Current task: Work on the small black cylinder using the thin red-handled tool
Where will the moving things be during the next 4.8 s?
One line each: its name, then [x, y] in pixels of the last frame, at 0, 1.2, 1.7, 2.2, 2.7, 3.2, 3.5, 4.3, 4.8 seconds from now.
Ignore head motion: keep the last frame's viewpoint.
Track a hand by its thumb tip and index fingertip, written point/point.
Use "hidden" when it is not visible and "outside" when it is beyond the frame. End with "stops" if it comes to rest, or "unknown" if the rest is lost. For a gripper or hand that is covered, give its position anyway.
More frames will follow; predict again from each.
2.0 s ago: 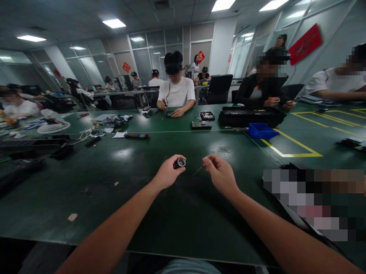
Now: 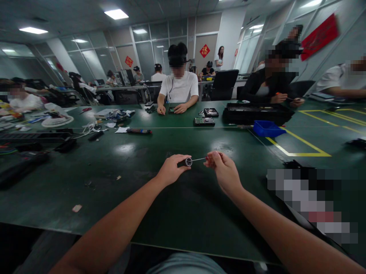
right hand: [213, 151]/[208, 155] [212, 153]/[208, 155] [208, 157]/[206, 159] [209, 156]/[206, 156] [208, 156]/[204, 161] [209, 155]/[204, 157] [210, 155]/[204, 156] [209, 155]/[206, 156] [214, 151]/[210, 155]

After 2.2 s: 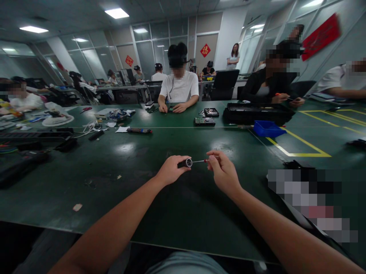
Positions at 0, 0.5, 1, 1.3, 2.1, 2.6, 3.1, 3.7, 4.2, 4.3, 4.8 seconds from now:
right hand: [210, 156]/[206, 156] [208, 156]/[204, 161] [209, 155]/[204, 157] [210, 154]/[205, 156] [210, 155]/[206, 156] [214, 151]/[210, 155] [216, 150]/[213, 154] [207, 155]/[208, 160] [209, 156]/[205, 155] [208, 157]/[205, 156] [214, 151]/[209, 155]

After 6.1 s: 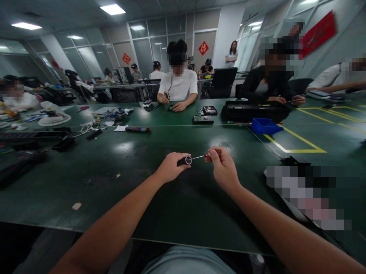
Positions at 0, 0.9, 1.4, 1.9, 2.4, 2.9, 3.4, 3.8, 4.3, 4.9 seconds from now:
small black cylinder with silver rim: [185, 161] [184, 160] [185, 160] [186, 161] [185, 160] [185, 161] [184, 161] [184, 161] [175, 149] [186, 165]
left hand: [190, 166]/[191, 155] [188, 165]/[189, 156] [189, 166]/[190, 157] [189, 165]/[191, 156] [189, 166]/[191, 156] [188, 165]/[190, 156] [188, 166]/[190, 157] [187, 166]/[189, 157] [178, 147]/[180, 143] [192, 169]/[192, 166]
right hand: [211, 151]/[208, 152] [206, 154]/[202, 157] [208, 153]/[206, 153] [214, 147]/[211, 150] [208, 152]/[206, 153] stops

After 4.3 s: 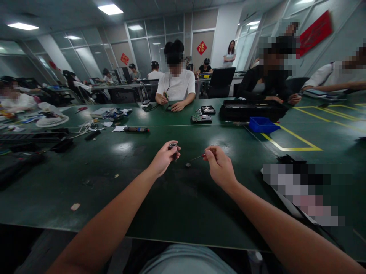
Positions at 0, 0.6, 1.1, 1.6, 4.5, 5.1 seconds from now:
small black cylinder with silver rim: [173, 149] [184, 164] [134, 161] [78, 157] hidden hidden
left hand: [176, 147]/[178, 143] [190, 169]/[190, 165] [161, 145]/[163, 144] [77, 149]/[82, 150] unknown

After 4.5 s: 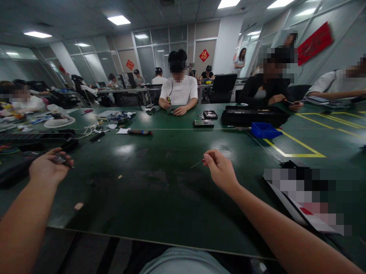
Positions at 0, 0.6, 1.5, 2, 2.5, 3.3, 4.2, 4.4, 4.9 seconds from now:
small black cylinder with silver rim: hidden [173, 157] [185, 164] [186, 163] [186, 164] stops
right hand: [206, 155]/[204, 157] [206, 155]/[204, 159] [208, 156]/[205, 155] [209, 155]/[207, 155] [205, 160]/[204, 161] [207, 158]/[201, 157] [207, 158]/[205, 157] [209, 155]/[206, 157] [213, 150]/[210, 157]

